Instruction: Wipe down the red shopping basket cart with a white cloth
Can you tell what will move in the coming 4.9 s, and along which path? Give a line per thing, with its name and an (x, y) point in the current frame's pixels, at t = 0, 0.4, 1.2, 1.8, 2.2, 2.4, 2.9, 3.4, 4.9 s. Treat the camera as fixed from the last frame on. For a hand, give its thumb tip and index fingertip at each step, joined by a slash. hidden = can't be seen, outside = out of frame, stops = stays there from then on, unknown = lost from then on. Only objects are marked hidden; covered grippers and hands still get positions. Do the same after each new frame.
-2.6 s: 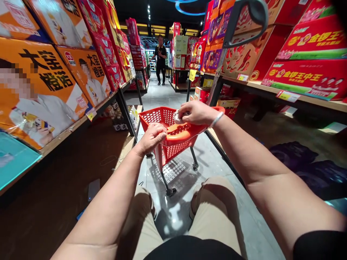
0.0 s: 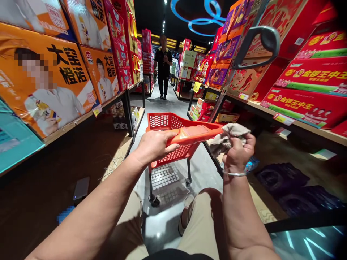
red shopping basket cart: (173, 142) (170, 140) (173, 141) (174, 137) (174, 136) (174, 135) (171, 134) (165, 134) (160, 135)
white cloth: (228, 137) (192, 126) (192, 121) (201, 121) (194, 130) (210, 128) (187, 128) (197, 125) (180, 146)
left hand: (177, 145)/(177, 133) (180, 139)/(174, 125) (174, 135)/(169, 121) (173, 129)/(170, 117) (172, 127)/(169, 116) (173, 126)/(169, 116) (173, 127)/(169, 116) (171, 133)/(165, 117) (171, 133)/(173, 124)
right hand: (228, 137)/(236, 130) (194, 134)/(189, 130) (192, 124)/(190, 126) (201, 125)/(198, 122) (188, 135)/(181, 131) (206, 132)/(204, 129) (181, 136)/(178, 136) (199, 125)/(196, 123) (182, 146)/(180, 145)

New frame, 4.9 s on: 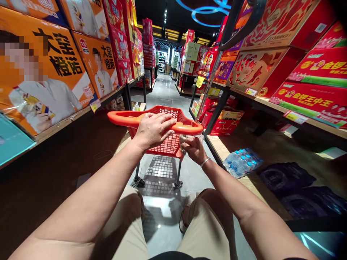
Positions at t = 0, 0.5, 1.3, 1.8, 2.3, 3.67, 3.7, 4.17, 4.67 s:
red shopping basket cart: (162, 134) (160, 133) (160, 132) (162, 131) (161, 130) (169, 134) (170, 134) (171, 132) (173, 131)
white cloth: (183, 144) (181, 150) (173, 143) (172, 147) (169, 142) (164, 156) (162, 154) (154, 147) (149, 148)
left hand: (174, 131)/(176, 122) (154, 130)/(154, 115) (144, 143)/(142, 134) (146, 142)/(148, 136) (147, 141)/(149, 133) (153, 151)/(155, 141) (154, 151)/(155, 142) (154, 151)/(154, 142) (158, 150)/(157, 144)
right hand: (185, 144)/(183, 144) (178, 148)/(179, 149) (173, 140)/(170, 136) (174, 145)/(171, 142) (170, 139)/(167, 135) (162, 154)/(161, 152) (161, 153)/(159, 150) (158, 145)/(155, 142) (152, 145)/(147, 142)

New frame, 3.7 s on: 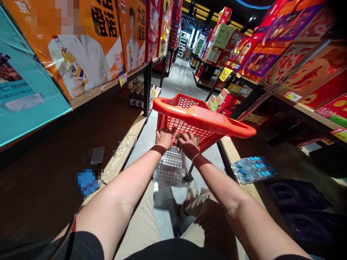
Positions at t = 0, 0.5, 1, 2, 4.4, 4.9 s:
red shopping basket cart: (191, 125) (193, 122) (196, 122) (193, 124) (176, 118) (173, 115)
white cloth: (179, 144) (172, 134) (168, 135) (196, 153) (214, 140) (210, 123)
left hand: (172, 138)/(173, 129) (172, 139)/(173, 130) (176, 138)/(175, 132) (171, 138)/(175, 127) (190, 130)/(192, 121) (179, 129)/(178, 122)
right hand: (179, 142)/(177, 139) (178, 134)/(174, 130) (173, 132)/(167, 128) (197, 149)/(195, 148) (211, 133)/(212, 132) (212, 116)/(214, 104)

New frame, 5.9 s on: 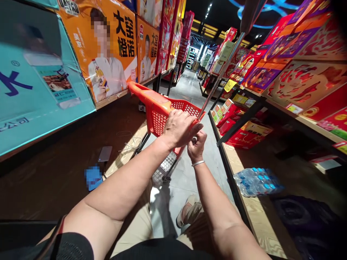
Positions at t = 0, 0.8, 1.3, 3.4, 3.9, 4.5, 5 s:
red shopping basket cart: (169, 119) (169, 121) (169, 119) (190, 124) (187, 126) (187, 124) (183, 122)
white cloth: (194, 139) (202, 125) (209, 114) hidden outside outside (235, 25)
left hand: (201, 124)/(194, 122) (197, 126)/(194, 122) (197, 126)/(193, 124) (198, 131)/(194, 129) (199, 130)/(194, 126) (195, 129)/(188, 125) (193, 128)/(189, 125)

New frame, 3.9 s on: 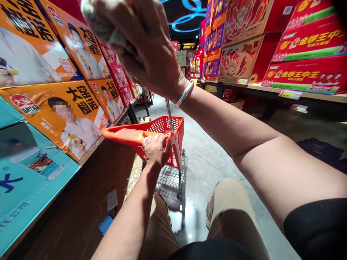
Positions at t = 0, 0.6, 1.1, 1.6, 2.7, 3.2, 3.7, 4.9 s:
red shopping basket cart: (160, 141) (160, 139) (156, 140) (157, 139) (161, 138) (165, 136) (176, 136) (172, 140)
white cloth: (106, 25) (132, 35) (140, 76) (150, 90) (173, 122) (179, 125) (174, 130) (180, 137)
left hand: (170, 139)/(167, 137) (167, 140)/(162, 139) (165, 140)/(163, 139) (165, 140)/(162, 134) (170, 136)/(164, 139) (175, 133)/(169, 134) (161, 134)/(157, 133) (162, 142)/(161, 133)
right hand: (154, 27)/(141, 53) (149, 39)/(144, 14) (148, 84)/(138, 79) (158, 102)/(147, 97) (175, 128)/(172, 117) (181, 127)/(176, 120) (177, 134)/(168, 125) (181, 138)/(175, 133)

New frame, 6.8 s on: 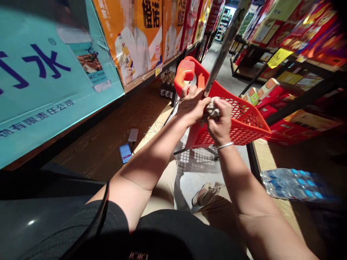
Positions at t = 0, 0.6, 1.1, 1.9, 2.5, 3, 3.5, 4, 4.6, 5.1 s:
red shopping basket cart: (225, 112) (223, 111) (221, 109) (219, 113) (218, 114) (218, 112) (221, 114) (219, 112) (225, 114) (221, 114)
white cloth: (213, 110) (210, 125) (188, 138) (235, 120) (215, 125) (202, 137) (201, 133) (198, 125) (214, 123) (207, 125)
left hand: (209, 104)/(209, 104) (207, 103)/(208, 104) (204, 104)/(209, 103) (198, 105)/(208, 102) (193, 103)/(196, 104) (194, 105)/(199, 106) (193, 106)/(205, 102) (200, 114)/(202, 101) (201, 109)/(205, 97) (206, 110)/(211, 98)
right hand: (209, 116)/(211, 100) (196, 128)/(191, 123) (190, 140)/(185, 140) (232, 123)/(234, 113) (209, 131)/(207, 122) (198, 145)/(195, 137) (196, 138)/(191, 133) (193, 133)/(189, 125) (212, 131)/(210, 122) (209, 133)/(207, 120)

